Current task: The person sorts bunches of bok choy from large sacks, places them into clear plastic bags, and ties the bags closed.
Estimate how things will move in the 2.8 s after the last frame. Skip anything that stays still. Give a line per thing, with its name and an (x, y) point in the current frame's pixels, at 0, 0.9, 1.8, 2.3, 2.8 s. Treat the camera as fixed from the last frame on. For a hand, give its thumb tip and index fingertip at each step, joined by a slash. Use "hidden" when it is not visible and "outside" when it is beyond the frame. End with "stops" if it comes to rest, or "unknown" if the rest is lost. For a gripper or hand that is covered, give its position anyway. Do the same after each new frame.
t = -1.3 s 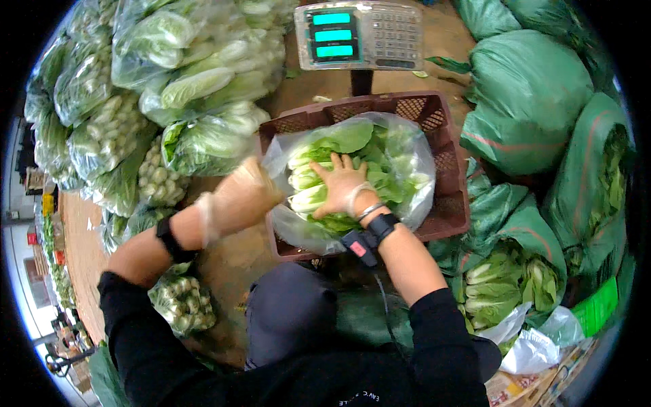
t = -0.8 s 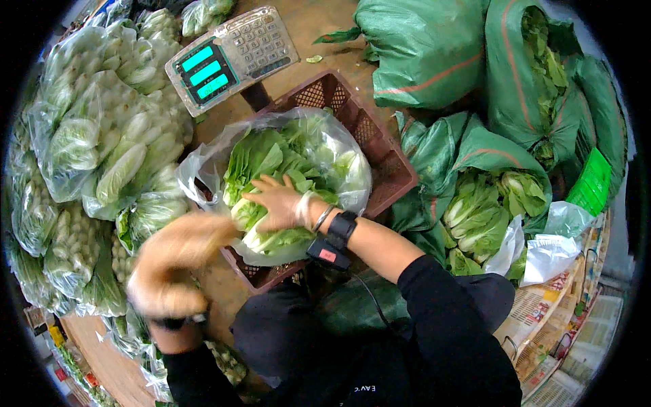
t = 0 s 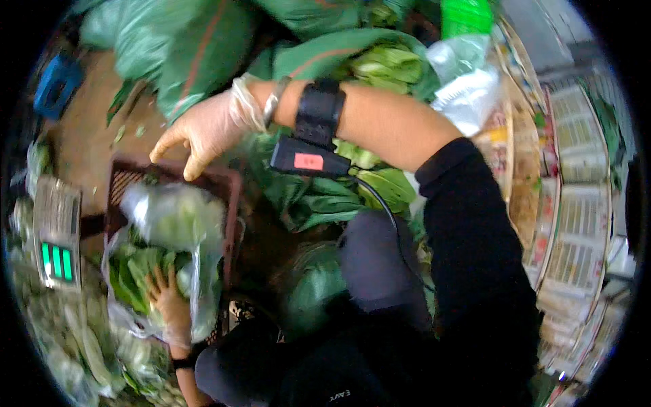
clear plastic bag filled with bok choy: (166, 259) (184, 235) stops
empty clear plastic bag: hidden (447, 178) (474, 186) stops
head of bok choy: (387, 190) (387, 190) (348, 134) (352, 120) (351, 120)
head of bok choy: hidden (402, 142) (402, 142) (403, 140) (455, 155)
left hand: (179, 294)/(168, 267) (359, 196)/(373, 173) (346, 163)/(350, 160) (344, 149)/(337, 140) (352, 149)/(346, 144)
right hand: (190, 170)/(167, 149) (426, 200)/(438, 184) (428, 171)/(430, 176) (380, 157)/(388, 159) (433, 193)/(420, 184)

